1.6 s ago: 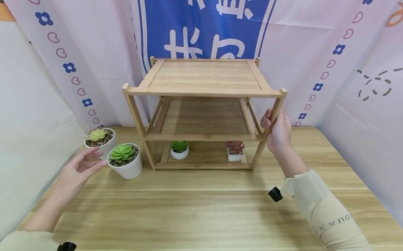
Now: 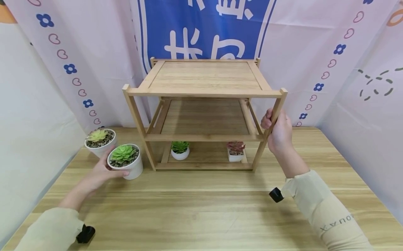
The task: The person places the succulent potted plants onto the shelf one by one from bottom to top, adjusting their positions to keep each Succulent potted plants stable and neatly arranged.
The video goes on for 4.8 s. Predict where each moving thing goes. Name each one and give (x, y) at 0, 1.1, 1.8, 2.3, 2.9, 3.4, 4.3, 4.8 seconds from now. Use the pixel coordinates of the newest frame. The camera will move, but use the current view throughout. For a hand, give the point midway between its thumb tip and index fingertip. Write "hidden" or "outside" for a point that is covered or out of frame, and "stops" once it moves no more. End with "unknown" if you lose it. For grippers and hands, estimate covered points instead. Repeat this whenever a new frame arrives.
bright green succulent in large white pot: (126, 160) (126, 159) (120, 157) (117, 157) (120, 161) (124, 162) (137, 164) (147, 162)
left hand: (116, 157) (120, 157) (112, 153) (110, 154) (112, 157) (118, 158) (130, 161) (140, 157)

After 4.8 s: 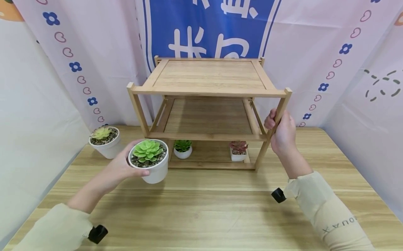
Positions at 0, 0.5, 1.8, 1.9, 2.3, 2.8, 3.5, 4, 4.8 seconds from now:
bright green succulent in large white pot: (150, 160) (157, 159) (172, 151) (172, 149) (179, 146) (190, 140) (204, 134) (211, 128) (222, 122)
left hand: (143, 155) (150, 156) (165, 146) (166, 144) (173, 139) (184, 133) (197, 126) (204, 121) (214, 115)

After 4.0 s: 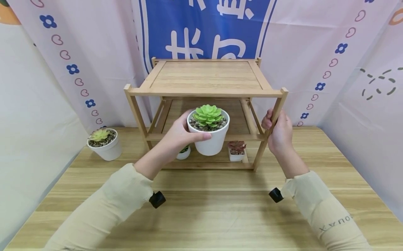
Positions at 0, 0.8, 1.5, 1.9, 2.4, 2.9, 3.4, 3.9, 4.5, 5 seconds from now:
bright green succulent in large white pot: (208, 128) (220, 123) (227, 119) (233, 117) (236, 115) (238, 114) stops
left hand: (201, 122) (212, 115) (221, 112) (226, 108) (229, 103) (231, 103) (232, 102) (232, 103) (230, 105) (226, 106)

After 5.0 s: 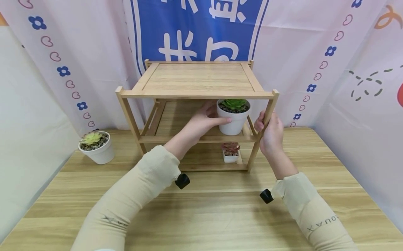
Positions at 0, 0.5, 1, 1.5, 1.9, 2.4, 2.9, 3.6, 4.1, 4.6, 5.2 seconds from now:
left hand: (219, 107) (203, 106) (198, 107) (192, 112) (183, 116) (172, 126) (161, 134) (145, 146) (133, 152) (124, 156) (111, 157)

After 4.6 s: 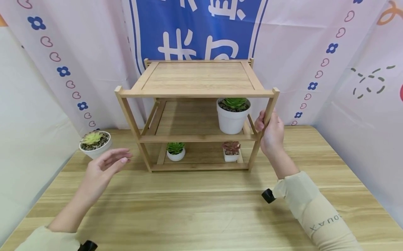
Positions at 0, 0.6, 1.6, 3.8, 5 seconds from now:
left hand: (124, 155) (111, 157) (84, 158) (91, 144) (95, 141)

